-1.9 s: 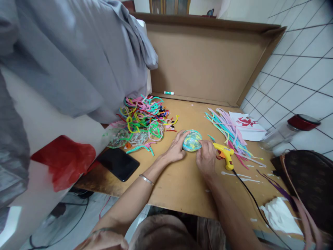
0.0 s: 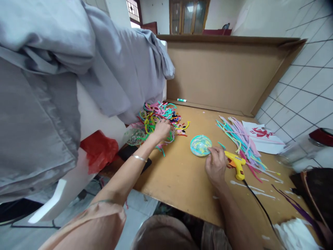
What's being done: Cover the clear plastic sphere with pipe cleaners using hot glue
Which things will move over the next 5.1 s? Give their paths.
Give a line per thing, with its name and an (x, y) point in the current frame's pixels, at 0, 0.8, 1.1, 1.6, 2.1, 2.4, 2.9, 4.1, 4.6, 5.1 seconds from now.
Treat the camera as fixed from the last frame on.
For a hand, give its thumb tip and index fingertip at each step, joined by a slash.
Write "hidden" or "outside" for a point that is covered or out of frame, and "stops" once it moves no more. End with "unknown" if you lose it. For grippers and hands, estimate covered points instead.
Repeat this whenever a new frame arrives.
green pipe cleaner: hidden (149, 114) (149, 125) (153, 132) (172, 130) (201, 155) (196, 157) (184, 152) (210, 160) (217, 151)
left hand: (168, 130)/(171, 131) (149, 99)/(151, 98) (150, 112)/(155, 106) (148, 131)/(146, 133) (163, 125)/(159, 135) (197, 147)/(195, 156) (181, 133)/(183, 142) (188, 135)/(187, 131) (209, 164)/(214, 162) (205, 155)/(209, 153)
right hand: (211, 156)/(206, 149) (212, 156)/(208, 149) (212, 156)/(208, 149) (213, 156)/(209, 149) (218, 158)/(220, 146) (192, 156)/(189, 153) (205, 164)/(197, 168) (212, 173)/(211, 185) (211, 158)/(211, 163) (232, 147)/(233, 151)

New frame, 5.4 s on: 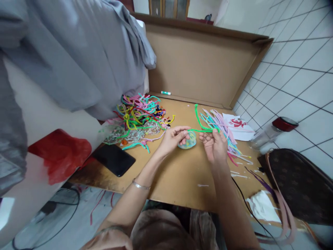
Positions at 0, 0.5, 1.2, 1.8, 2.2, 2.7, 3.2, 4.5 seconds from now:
green pipe cleaner: (203, 130) (195, 136) (197, 140) (194, 143) (195, 148) (193, 137) (189, 139) (189, 138)
left hand: (190, 133)/(191, 131) (173, 121)/(182, 136) (178, 127)/(184, 139) (174, 127)/(179, 140) (185, 135)/(184, 146) (190, 143)/(191, 138) (187, 138)/(182, 149) (187, 136)/(188, 141)
right hand: (212, 126)/(214, 132) (201, 134)/(209, 136) (203, 138)/(211, 135) (198, 142)/(201, 137) (202, 144)/(206, 139) (193, 142)/(189, 144) stops

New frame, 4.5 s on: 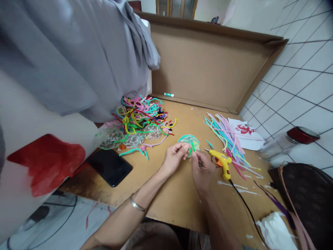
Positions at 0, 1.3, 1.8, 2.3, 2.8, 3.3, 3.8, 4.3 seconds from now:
green pipe cleaner: (193, 148) (180, 151) (181, 162) (175, 173) (183, 178) (183, 173) (191, 156) (189, 144)
left hand: (191, 146)/(191, 151) (169, 132)/(171, 137) (166, 130)/(167, 139) (157, 147)/(152, 157) (161, 151)/(159, 162) (163, 155)/(161, 164) (172, 149)/(171, 155) (172, 134)/(170, 143)
right hand: (195, 153)/(190, 156) (186, 158)/(186, 161) (189, 173)/(190, 179) (185, 183)/(186, 187) (195, 184)/(197, 193) (202, 173)/(202, 183) (212, 159)/(212, 162) (207, 147)/(211, 149)

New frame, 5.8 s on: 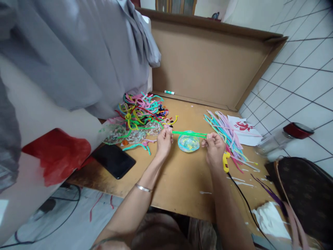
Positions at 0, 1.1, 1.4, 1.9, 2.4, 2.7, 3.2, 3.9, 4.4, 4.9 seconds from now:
green pipe cleaner: (189, 134) (191, 167) (188, 166) (186, 167) (190, 192) (191, 198) (184, 166) (190, 162) (189, 154) (187, 157)
left hand: (172, 126)/(170, 136) (182, 158)/(188, 163) (189, 169)/(190, 166) (187, 168)/(186, 165) (187, 173)/(189, 161) (187, 172)/(188, 170) (186, 165)/(184, 164) (187, 156)/(183, 166) (170, 141)/(166, 150) (171, 141)/(167, 150)
right hand: (207, 134)/(209, 138) (191, 168)/(188, 171) (189, 169)/(187, 172) (187, 170)/(185, 174) (189, 172)/(189, 176) (186, 173)/(187, 177) (183, 168)/(182, 170) (190, 163)/(190, 165) (205, 165)/(197, 167) (201, 170)/(200, 180)

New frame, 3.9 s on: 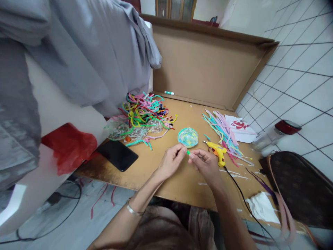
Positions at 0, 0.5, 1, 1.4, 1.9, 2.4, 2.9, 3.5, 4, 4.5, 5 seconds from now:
green pipe cleaner: (189, 153) (188, 146) (186, 149) (188, 150) (182, 153) (182, 152) (182, 149) (177, 154) (184, 149) (192, 149) (192, 150)
left hand: (186, 148)/(183, 158) (171, 135)/(167, 143) (172, 135)/(168, 143) (174, 134)/(168, 143) (168, 135)/(164, 140) (165, 132)/(162, 137) (165, 132)/(164, 136) (165, 129)/(164, 138) (176, 139)/(176, 145) (176, 142)/(177, 141) (186, 145)/(187, 148)
right hand: (188, 154)/(189, 157) (202, 155)/(195, 158) (199, 159)/(198, 170) (204, 157)/(203, 170) (190, 159)/(190, 168) (188, 159)/(186, 159) (193, 158)/(190, 162) (195, 149)/(191, 156) (193, 155)/(188, 162) (200, 156)/(197, 163) (200, 157)/(198, 164)

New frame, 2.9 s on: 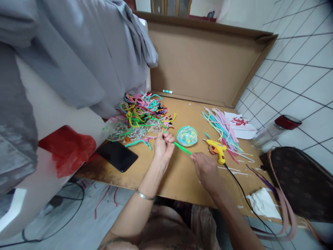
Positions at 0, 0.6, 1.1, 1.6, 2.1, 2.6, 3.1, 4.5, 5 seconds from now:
green pipe cleaner: (182, 148) (176, 152) (183, 148) (191, 147) (192, 148) (191, 148) (193, 148) (190, 145) (187, 144)
left hand: (165, 131)/(163, 135) (164, 128)/(162, 137) (175, 138)/(175, 144) (175, 141)/(176, 140) (185, 143)/(187, 147) (180, 145)/(179, 139) (179, 149)/(184, 145) (176, 138)/(172, 144) (173, 135)/(170, 141)
right hand: (193, 157)/(190, 161) (195, 147)/(191, 155) (192, 154)/(188, 160) (199, 154)/(196, 161) (200, 155)/(198, 162) (202, 155)/(199, 163) (204, 155)/(203, 164) (205, 149)/(205, 151) (202, 149)/(202, 151)

